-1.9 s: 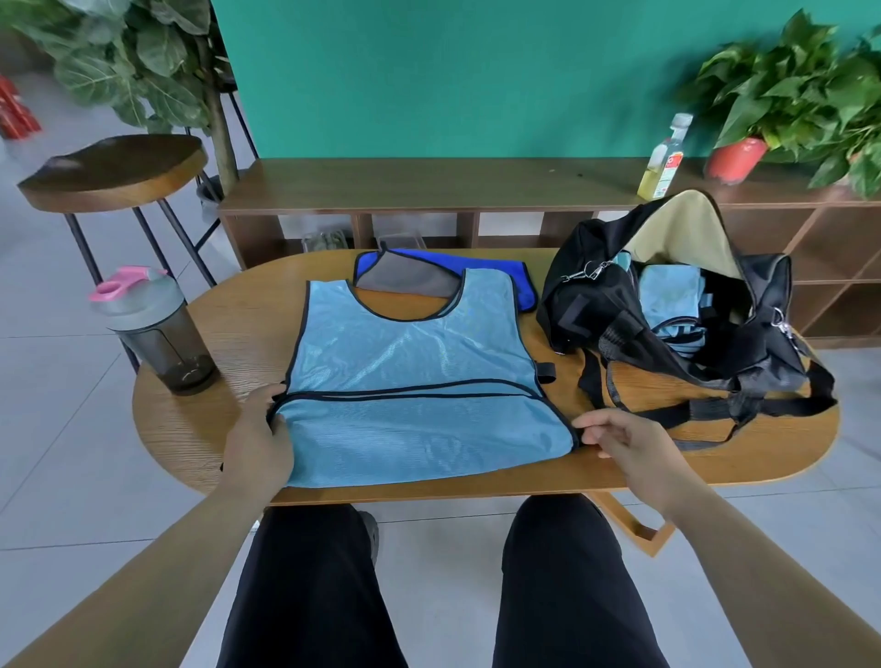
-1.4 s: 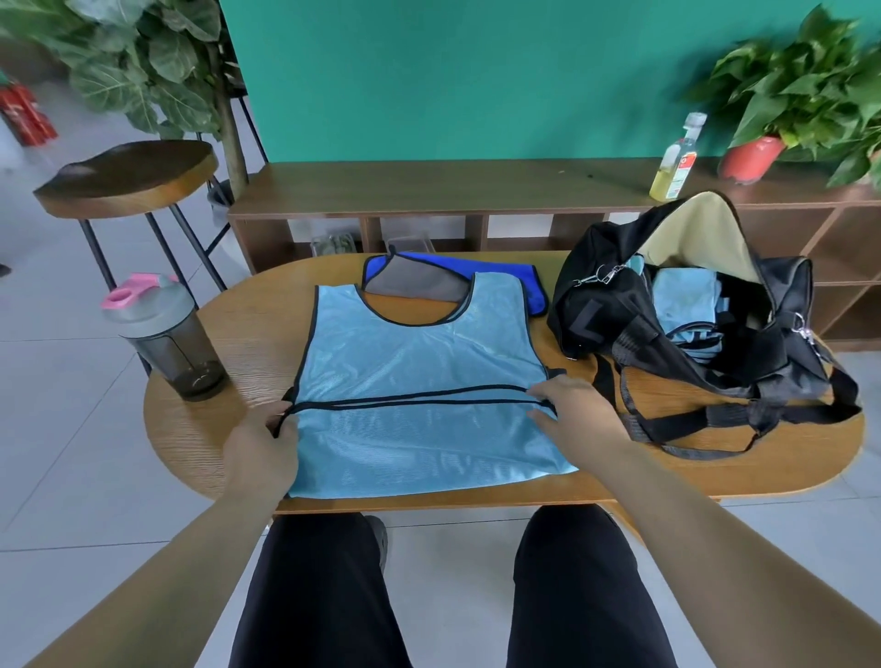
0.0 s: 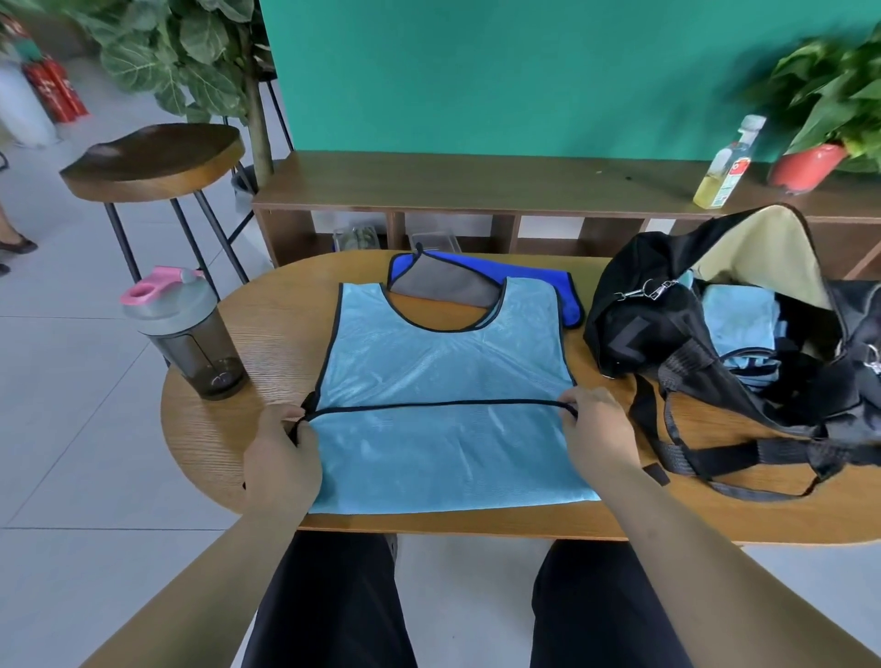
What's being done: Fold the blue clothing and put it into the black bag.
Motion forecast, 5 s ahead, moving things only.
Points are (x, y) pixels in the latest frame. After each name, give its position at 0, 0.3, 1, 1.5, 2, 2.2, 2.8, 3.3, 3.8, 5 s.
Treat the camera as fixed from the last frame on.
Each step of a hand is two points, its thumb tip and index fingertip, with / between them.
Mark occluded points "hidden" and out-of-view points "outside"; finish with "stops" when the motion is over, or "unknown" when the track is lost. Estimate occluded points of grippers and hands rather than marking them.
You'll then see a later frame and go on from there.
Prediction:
light blue sports vest with black trim: (446, 402) (446, 402) (451, 404) (469, 397) (479, 483) (460, 449) (446, 447) (446, 432) (445, 423) (444, 420)
left hand: (300, 423)/(298, 411) (307, 421)/(304, 411) (284, 402)/(294, 396) (242, 375)/(254, 366) (202, 419)/(220, 407) (219, 358)/(233, 345) (307, 387)/(324, 374) (315, 386)/(329, 352) (310, 361)/(326, 332) (396, 363)/(362, 333)
right hand: (567, 407)/(563, 396) (556, 411)/(560, 400) (577, 399)/(575, 388) (676, 348)/(678, 355) (712, 409)/(690, 385) (648, 341)/(628, 322) (573, 370)/(550, 365) (562, 378)/(548, 342) (571, 354)/(551, 321) (510, 347)/(509, 335)

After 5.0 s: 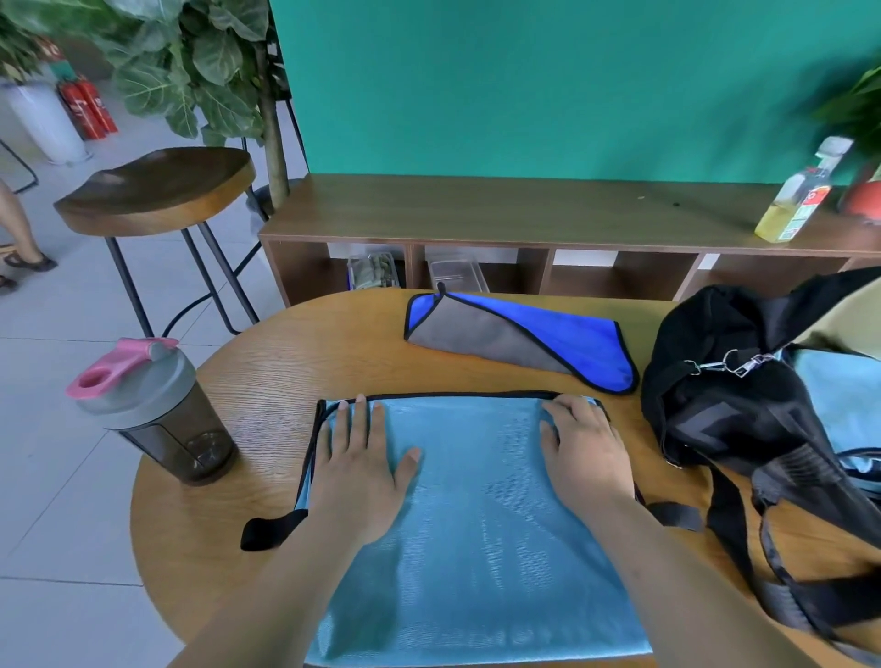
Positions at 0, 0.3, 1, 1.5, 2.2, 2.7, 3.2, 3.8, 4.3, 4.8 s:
light blue sports vest with black trim: (471, 516) (468, 518) (472, 508) (476, 519) (485, 520) (475, 513) (476, 510) (476, 513) (518, 542) (497, 550)
left hand: (413, 446)/(374, 400) (397, 449)/(362, 418) (381, 435)/(347, 398) (425, 559)/(391, 511) (379, 561)/(356, 481) (561, 647)/(536, 549) outside/(659, 607) outside/(692, 651) outside outside/(564, 667)
right hand: (551, 423)/(549, 403) (528, 441)/(549, 409) (535, 441)/(556, 401) (516, 556)/(532, 488) (575, 553)/(593, 502) (586, 494)/(589, 446) (594, 429)/(598, 392) (607, 411)/(615, 406) (678, 429)/(673, 425) (667, 419)/(649, 398)

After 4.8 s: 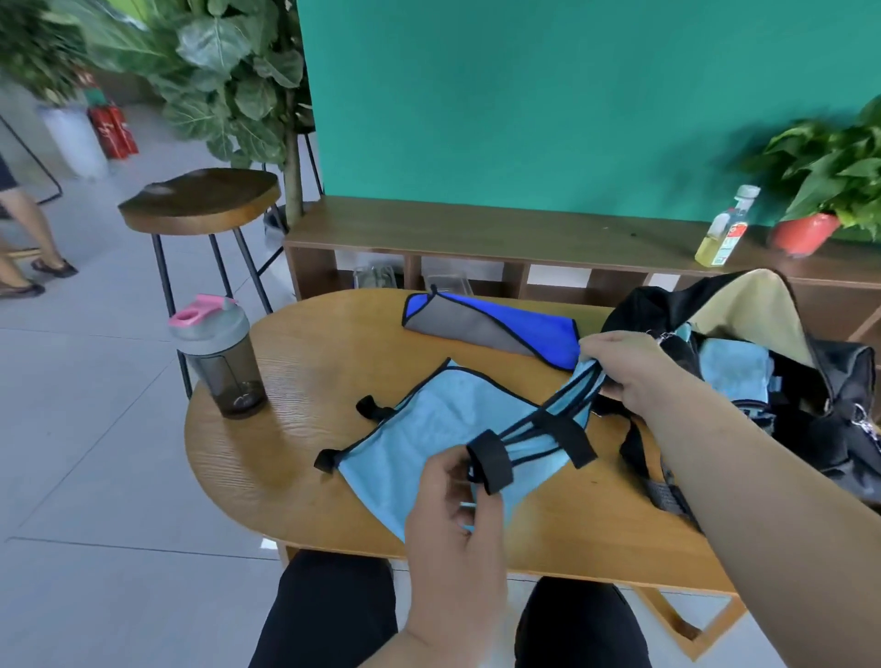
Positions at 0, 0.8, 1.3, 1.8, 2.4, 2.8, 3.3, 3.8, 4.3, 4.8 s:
light blue sports vest with black trim: (461, 434) (426, 456) (445, 452) (446, 446) (446, 449) (452, 448) (449, 447) (448, 445) (454, 444) (463, 465)
left hand: (491, 472)/(490, 453) (346, 443)/(317, 423) (372, 414)/(366, 371) (370, 453)/(336, 423) (355, 485)/(352, 458) (407, 431)/(410, 400) (420, 439)/(410, 395) (414, 430)/(402, 386) (437, 429)/(410, 384) (442, 446)/(427, 399)
right hand: (586, 365)/(575, 351) (463, 408)/(461, 386) (497, 429)/(501, 404) (466, 445)/(469, 415) (469, 444)/(473, 411) (486, 418)/(483, 390) (477, 443)/(444, 415) (453, 424)/(447, 387) (476, 411)/(486, 379) (493, 440)/(508, 403)

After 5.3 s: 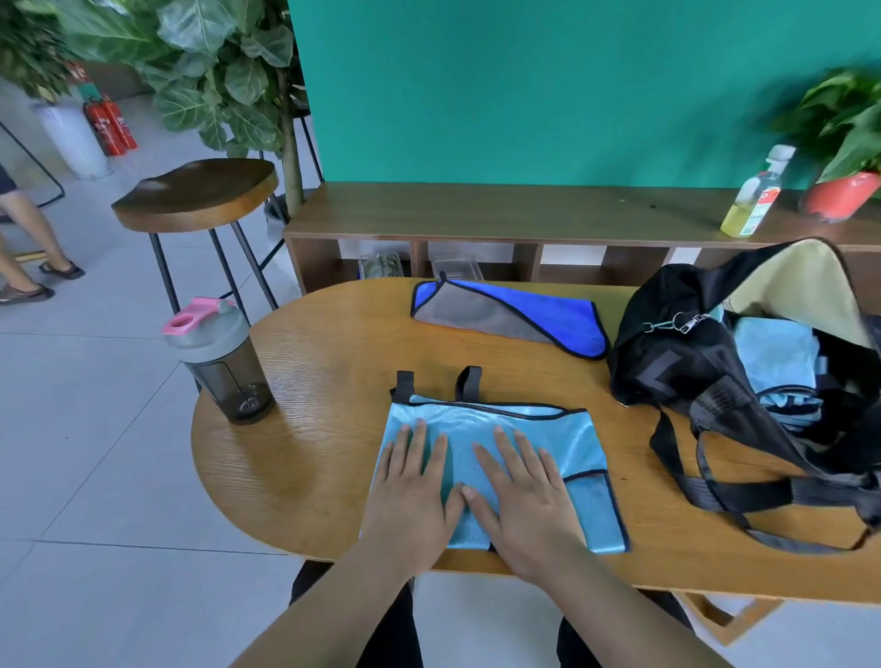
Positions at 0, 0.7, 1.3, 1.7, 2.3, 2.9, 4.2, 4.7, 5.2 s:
light blue sports vest with black trim: (485, 475) (491, 474) (491, 472) (494, 471) (490, 477) (488, 476) (438, 478) (442, 479) (448, 479)
left hand: (460, 483)/(439, 430) (448, 434)/(421, 391) (459, 431)/(439, 388) (604, 578)/(579, 494) (590, 594)/(561, 513) (560, 515)/(578, 478) (387, 494)/(369, 472) (429, 417)/(413, 401) (407, 406)/(408, 409)
right hand: (467, 486)/(477, 438) (521, 455)/(525, 415) (528, 447)/(528, 409) (578, 426)/(576, 400) (571, 445)/(586, 428) (582, 426)/(586, 422) (436, 465)/(438, 425) (439, 467)/(431, 433) (448, 515)/(445, 441)

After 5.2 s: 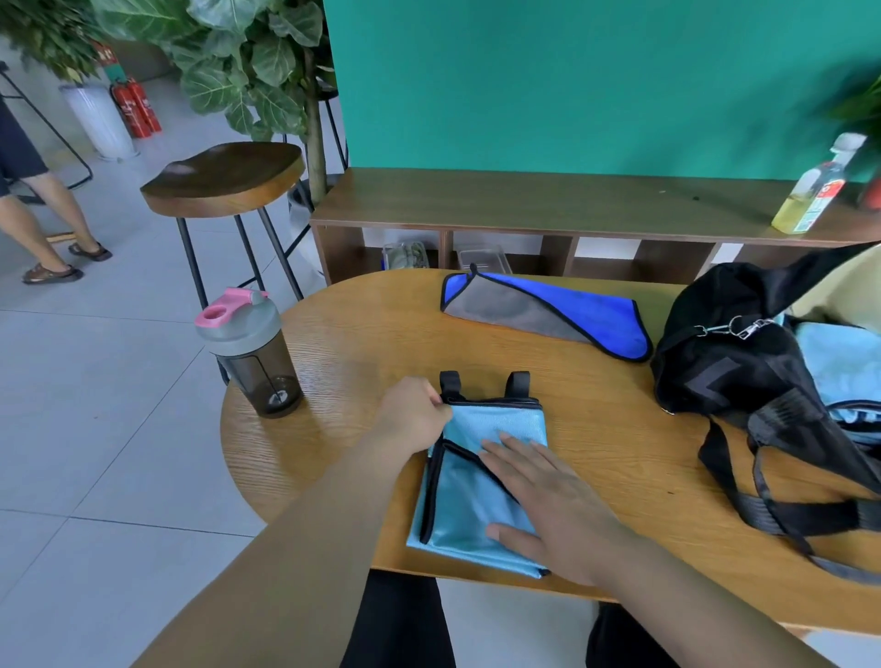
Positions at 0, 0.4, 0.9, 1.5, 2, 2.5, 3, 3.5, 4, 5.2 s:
light blue sports vest with black trim: (485, 485) (500, 474) (501, 474) (493, 478) (491, 475) (510, 496) (507, 496) (512, 504) (515, 503) (517, 477)
left hand: (441, 406)/(441, 409) (446, 405)/(443, 403) (459, 398)/(444, 403) (461, 447)/(476, 415) (487, 448)/(468, 394) (504, 472)/(482, 414) (507, 582)/(497, 484) (495, 587)/(503, 512) (497, 575)/(514, 534) (483, 442)/(455, 435)
right hand: (487, 525)/(483, 446) (447, 557)/(453, 505) (467, 543)/(450, 522) (523, 471)/(506, 430) (506, 458)/(503, 410) (530, 485)/(529, 434) (538, 582)/(534, 497) (558, 588)/(547, 548) (578, 574)/(566, 542) (557, 435)/(560, 434)

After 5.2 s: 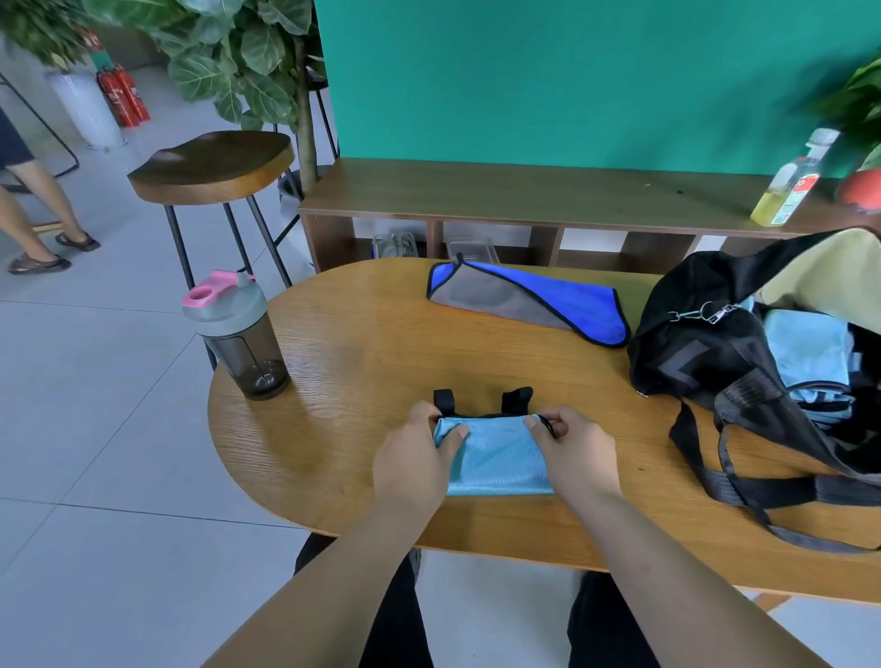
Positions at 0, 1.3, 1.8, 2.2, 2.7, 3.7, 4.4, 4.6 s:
light blue sports vest with black trim: (496, 455) (495, 451) (504, 461) (542, 475) (578, 492) (836, 343) (803, 330) (797, 334)
left hand: (463, 421)/(437, 415) (491, 457)/(482, 404) (493, 464)/(497, 415) (500, 465)/(519, 435) (576, 475)/(553, 472) (817, 335)/(808, 329) (761, 310)/(753, 314) (760, 319)/(734, 325)
right hand: (534, 414)/(537, 414) (503, 446)/(505, 402) (506, 454)/(514, 430) (575, 458)/(595, 486) (604, 495)/(635, 527) (861, 335)/(859, 344) (848, 312)/(862, 309) (831, 331)/outside

